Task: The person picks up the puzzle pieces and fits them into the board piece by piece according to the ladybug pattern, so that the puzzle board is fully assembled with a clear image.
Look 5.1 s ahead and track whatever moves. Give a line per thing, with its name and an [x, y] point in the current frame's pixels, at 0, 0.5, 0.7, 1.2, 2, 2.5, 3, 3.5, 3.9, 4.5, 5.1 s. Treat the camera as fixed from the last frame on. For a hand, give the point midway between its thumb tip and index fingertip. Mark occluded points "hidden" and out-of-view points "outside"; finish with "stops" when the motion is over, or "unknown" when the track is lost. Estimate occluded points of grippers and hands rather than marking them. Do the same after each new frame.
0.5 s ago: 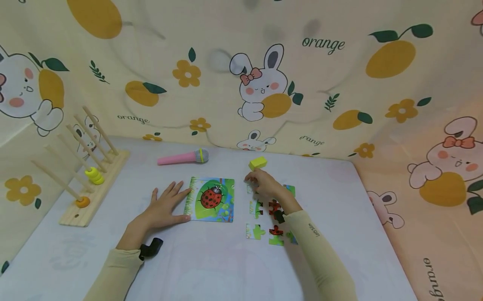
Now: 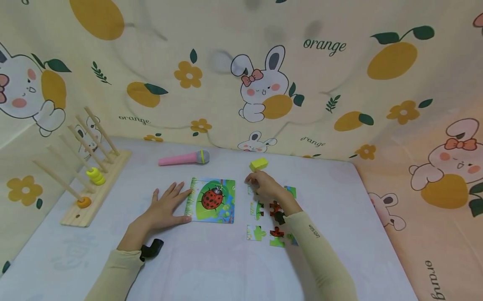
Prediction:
white and green corner puzzle piece: [253, 190] [253, 189] [252, 189] [253, 189] [214, 181] [203, 183] [199, 184] stops
right hand: [257, 186] [255, 186] [256, 187] [256, 185] [217, 177] [209, 181] [202, 183] [201, 185] [201, 185] [201, 184] [195, 203]

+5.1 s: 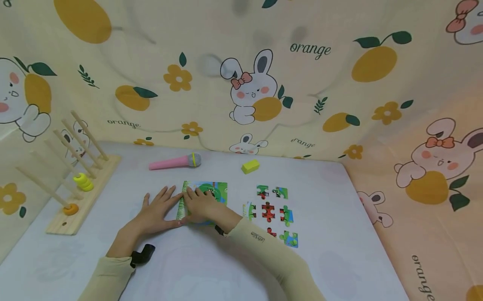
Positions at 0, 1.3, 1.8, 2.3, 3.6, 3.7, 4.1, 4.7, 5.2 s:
green puzzle piece with red tab: [263, 191] [262, 188] [262, 189] [263, 188] [248, 186] [245, 187] [227, 186] [208, 188] [205, 188]
right hand: [186, 206] [264, 188] [264, 191] [264, 189] [249, 185] [247, 186] [231, 183] [210, 186] [209, 187]

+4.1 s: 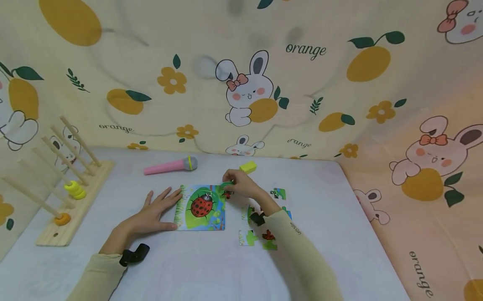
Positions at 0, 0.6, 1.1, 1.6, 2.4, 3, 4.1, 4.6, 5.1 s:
green puzzle piece with red tab: [225, 189] [205, 191] stops
right hand: [228, 186] [207, 189] [206, 190] [205, 193] [204, 194] [203, 194] [203, 203] [202, 211] [202, 210]

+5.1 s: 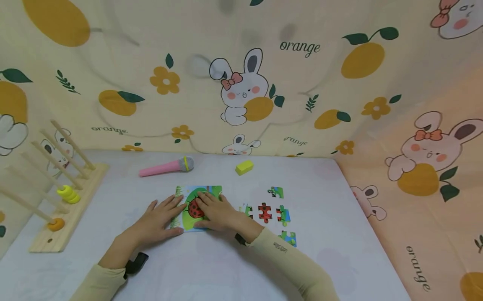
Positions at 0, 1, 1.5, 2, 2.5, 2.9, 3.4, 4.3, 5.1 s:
ladybug head corner puzzle piece: [276, 192] [275, 191] [276, 191] [267, 190] [225, 190] [212, 193] stops
left hand: [190, 217] [188, 214] [183, 225] stops
right hand: [199, 211] [280, 190] [281, 191] [271, 187] [229, 187] [218, 190] [215, 190] stops

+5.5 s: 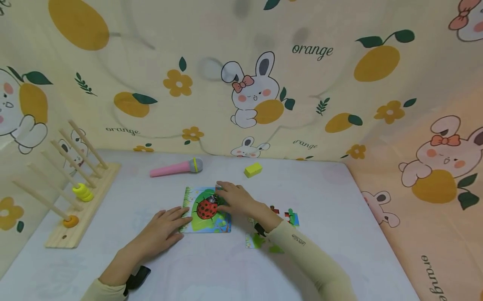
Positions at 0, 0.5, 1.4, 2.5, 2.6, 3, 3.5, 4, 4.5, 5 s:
left hand: [193, 226] [193, 226] [193, 226] [193, 226] [193, 226] [193, 225] [195, 230] [191, 237] stops
right hand: [221, 200] [219, 208] [216, 209] [212, 215] [212, 216] [217, 213] [252, 212] [255, 214] [256, 214] [255, 210]

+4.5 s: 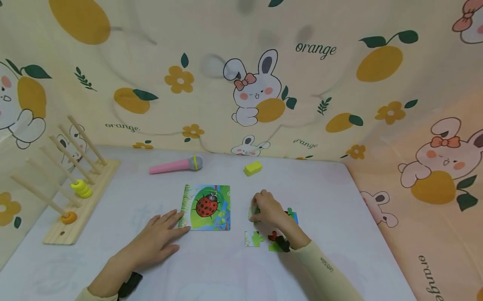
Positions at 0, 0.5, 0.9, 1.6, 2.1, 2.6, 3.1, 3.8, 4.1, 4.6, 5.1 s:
grass and leaf edge puzzle piece: [254, 212] [253, 213] [224, 202] [190, 204] [190, 204] [189, 204] [188, 205] [189, 204] [188, 205] [188, 205] hidden
right hand: [256, 213] [255, 209] [229, 198] [193, 201] [195, 205] [194, 206] [193, 207] [195, 214] [195, 221] [196, 220] unknown

